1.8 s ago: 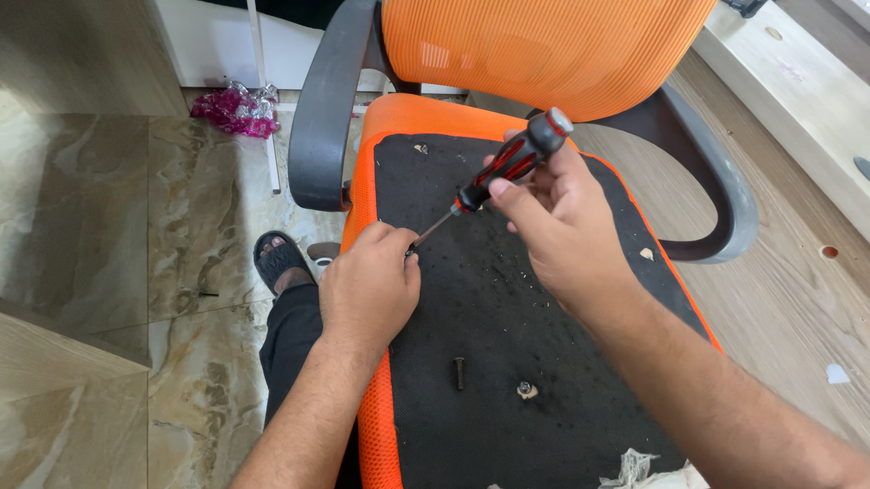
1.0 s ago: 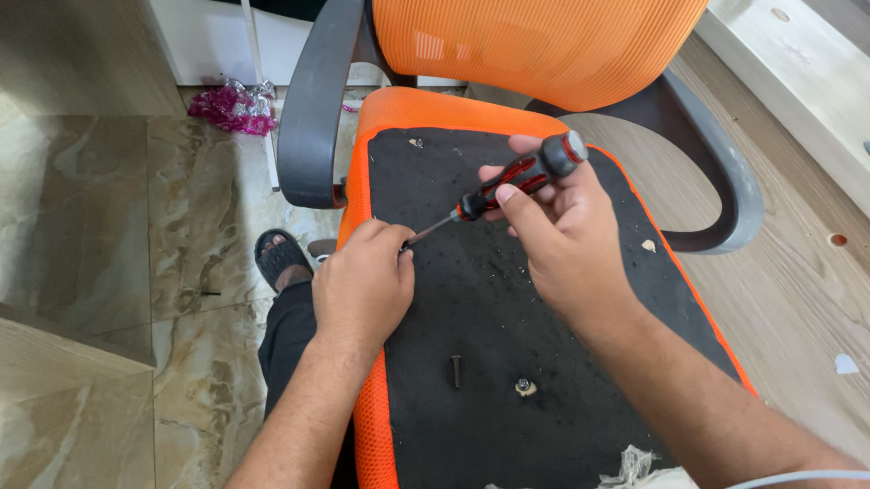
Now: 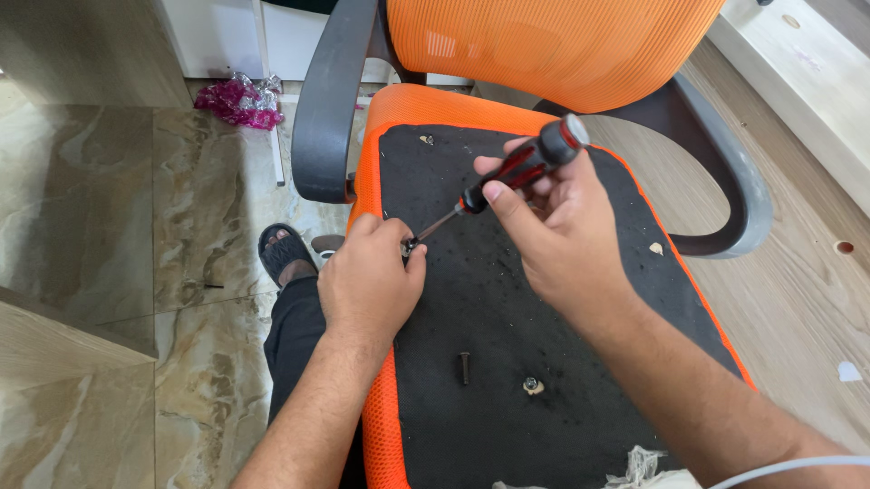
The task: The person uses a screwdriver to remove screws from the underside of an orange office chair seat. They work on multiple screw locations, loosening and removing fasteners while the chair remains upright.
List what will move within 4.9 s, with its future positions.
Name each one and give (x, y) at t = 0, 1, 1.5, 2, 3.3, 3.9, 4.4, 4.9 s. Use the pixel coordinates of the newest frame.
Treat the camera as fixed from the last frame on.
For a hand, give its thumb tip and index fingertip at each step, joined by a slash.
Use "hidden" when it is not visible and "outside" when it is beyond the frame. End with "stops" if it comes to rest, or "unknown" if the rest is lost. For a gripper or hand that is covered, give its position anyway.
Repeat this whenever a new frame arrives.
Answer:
right hand: (493, 191)/(514, 157) (515, 179)/(537, 121) (505, 178)/(532, 117) (490, 185)/(516, 120) (477, 182)/(527, 129) (477, 186)/(506, 144) (474, 190)/(495, 143) (479, 191)/(497, 133)

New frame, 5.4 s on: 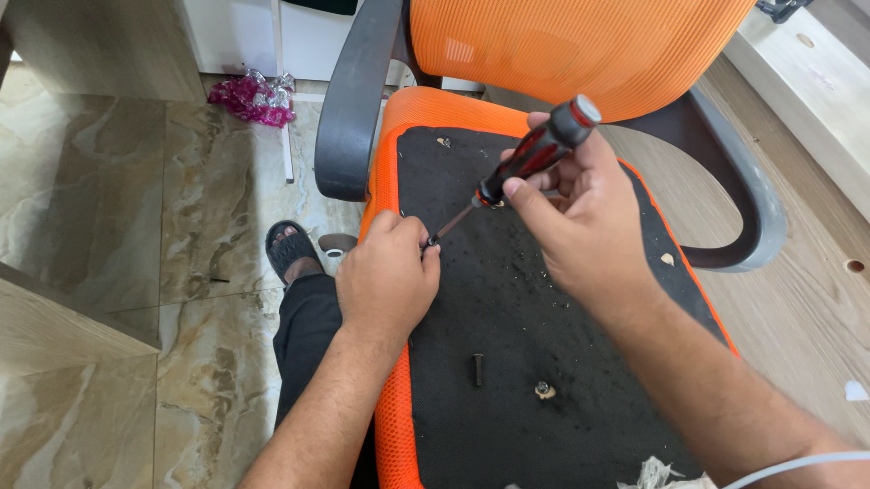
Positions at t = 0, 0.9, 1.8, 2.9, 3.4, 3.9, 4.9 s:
red and black screwdriver: (517, 168) (515, 172) (523, 184) (523, 180) (524, 178) (521, 175) (529, 186)
right hand: (510, 188)/(531, 125) (504, 190)/(517, 135) (521, 185)/(550, 136) (520, 192)/(541, 133) (520, 182)/(540, 133) (525, 181)/(563, 113) (523, 193)/(541, 151)

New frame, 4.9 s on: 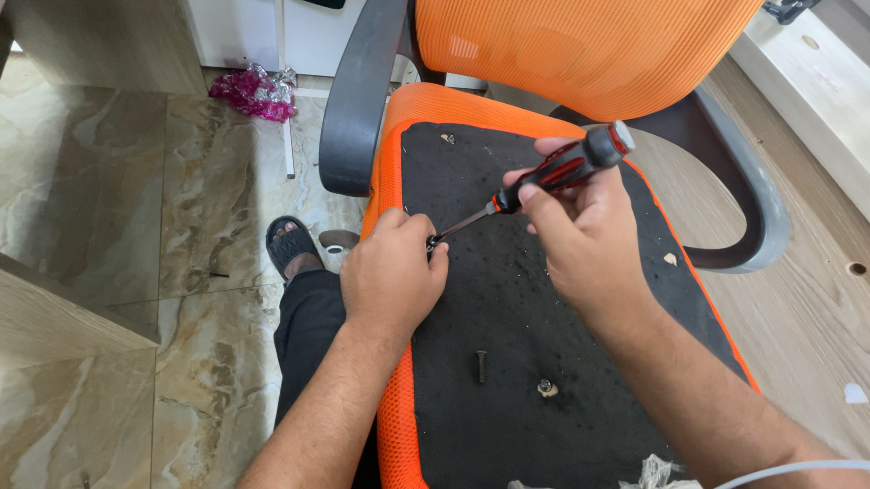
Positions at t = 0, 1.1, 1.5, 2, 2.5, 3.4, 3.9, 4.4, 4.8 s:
red and black screwdriver: (536, 183) (534, 176) (534, 177) (536, 187) (534, 180) (527, 171) (524, 163) (517, 153) (517, 158)
right hand: (529, 191)/(548, 149) (532, 199)/(553, 139) (536, 194)/(549, 139) (532, 189)/(557, 142) (530, 174)/(554, 146) (520, 171)/(539, 127) (519, 168)/(553, 108) (515, 166)/(549, 92) (517, 165)/(543, 96)

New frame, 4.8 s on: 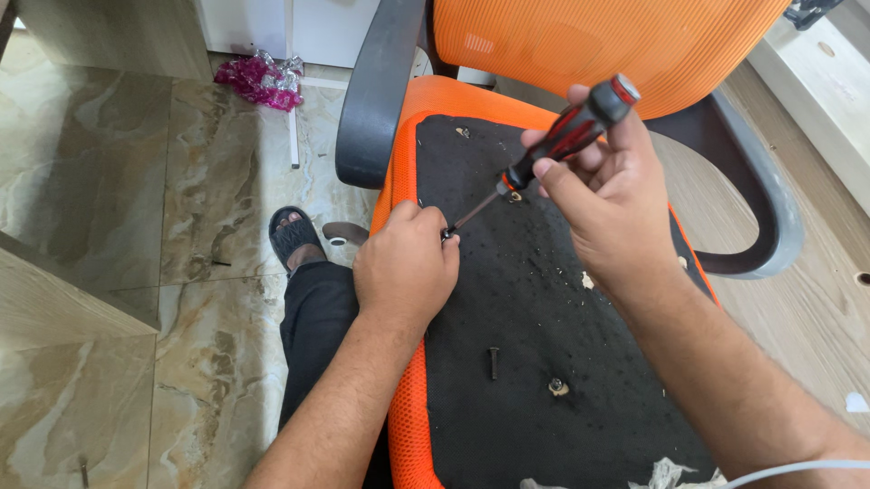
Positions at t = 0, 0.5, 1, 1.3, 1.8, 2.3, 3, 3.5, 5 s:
red and black screwdriver: (544, 155) (546, 157) (545, 158) (546, 165) (550, 159) (546, 160) (547, 166) (556, 177) (646, 303)
dark metal screw: (449, 232) (451, 233) (451, 234) (449, 232) (451, 234) (451, 235) (452, 238) (454, 237) (504, 322)
left hand: (454, 240)/(438, 236) (448, 243)/(439, 235) (454, 242)/(439, 235) (452, 242)/(440, 234) (456, 239)/(441, 235) (456, 242)/(439, 235) (456, 244)/(443, 241) (449, 247)/(443, 241) (493, 327)/(490, 318)
right hand: (544, 162)/(574, 93) (546, 167)/(569, 101) (537, 166)/(567, 103) (553, 178)/(576, 104) (536, 173)/(563, 112) (523, 177)/(544, 124) (538, 179)/(557, 125) (557, 197)/(569, 128) (662, 292)/(667, 265)

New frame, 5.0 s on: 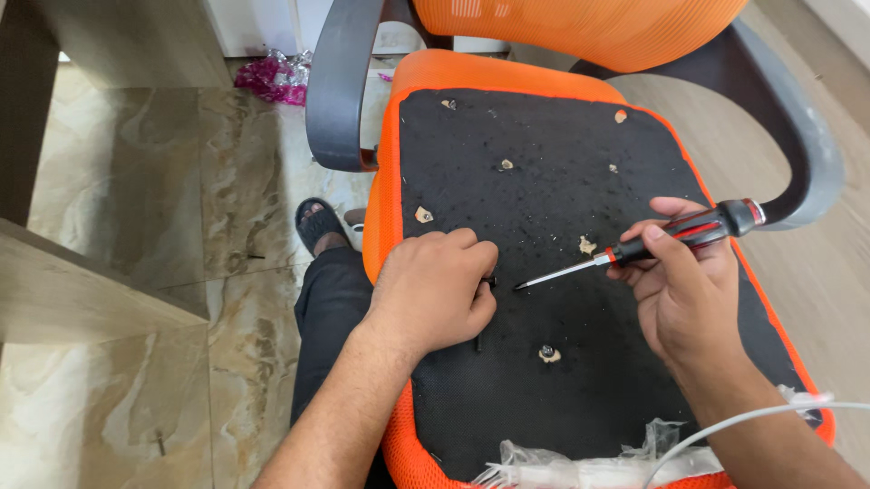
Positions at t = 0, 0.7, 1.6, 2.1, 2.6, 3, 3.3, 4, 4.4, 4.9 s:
red and black screwdriver: (642, 247) (626, 273) (681, 302) (672, 332) (647, 336) (631, 328) (624, 320) (650, 361) (651, 359) (630, 346)
dark metal screw: (546, 352) (546, 352) (546, 352) (545, 376) stops
left hand: (479, 287)/(476, 278) (505, 322)/(500, 312) (531, 376)/(529, 354) (541, 390)/(540, 375) (539, 391)/(539, 381) (538, 390)/(538, 377) (541, 389)/(543, 374) (543, 393)/(538, 376) stops
right hand: (657, 233)/(662, 204) (660, 248)/(652, 239) (710, 278)/(706, 260) (666, 319)/(679, 291) (627, 332)/(651, 295) (601, 332)/(636, 282) (599, 337)/(620, 281) (730, 278)/(676, 317) (722, 277)/(671, 326) (617, 292)/(638, 326)

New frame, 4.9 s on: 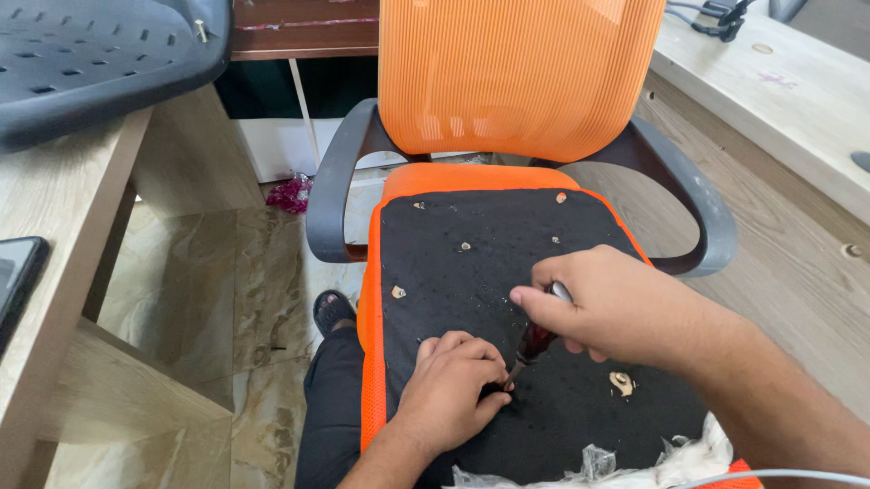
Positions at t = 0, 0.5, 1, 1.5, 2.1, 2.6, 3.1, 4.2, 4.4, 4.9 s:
red and black screwdriver: (536, 337) (541, 345) (542, 350) (535, 340) (547, 340) (546, 328) (548, 345) (552, 350) (542, 351) (544, 355)
right hand: (515, 297)/(545, 324) (545, 368)/(543, 361) (520, 323)/(553, 323) (522, 362)/(514, 338) (540, 339)/(553, 310) (532, 346)/(529, 319) (532, 353)/(555, 323) (554, 362)/(576, 339) (551, 372)/(559, 345) (548, 363)/(602, 344)

